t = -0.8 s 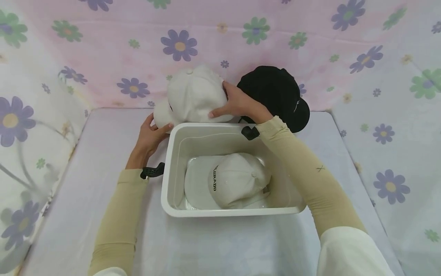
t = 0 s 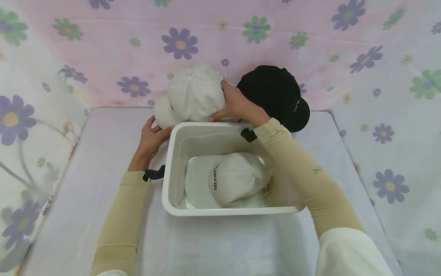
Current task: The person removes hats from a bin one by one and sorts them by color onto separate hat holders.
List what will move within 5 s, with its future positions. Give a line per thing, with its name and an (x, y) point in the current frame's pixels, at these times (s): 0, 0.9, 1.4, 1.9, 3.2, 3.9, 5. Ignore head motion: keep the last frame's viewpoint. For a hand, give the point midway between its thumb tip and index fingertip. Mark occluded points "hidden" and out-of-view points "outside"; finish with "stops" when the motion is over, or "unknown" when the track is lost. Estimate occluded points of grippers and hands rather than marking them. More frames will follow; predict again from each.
white baseball cap with black lettering: (229, 179) (229, 179) (229, 179) (229, 179) (229, 179) (240, 183) (239, 184)
left hand: (161, 121) (149, 127) (152, 116) (189, 115) (273, 147) (261, 170) (247, 174)
right hand: (209, 98) (232, 120) (257, 155) (279, 179) stops

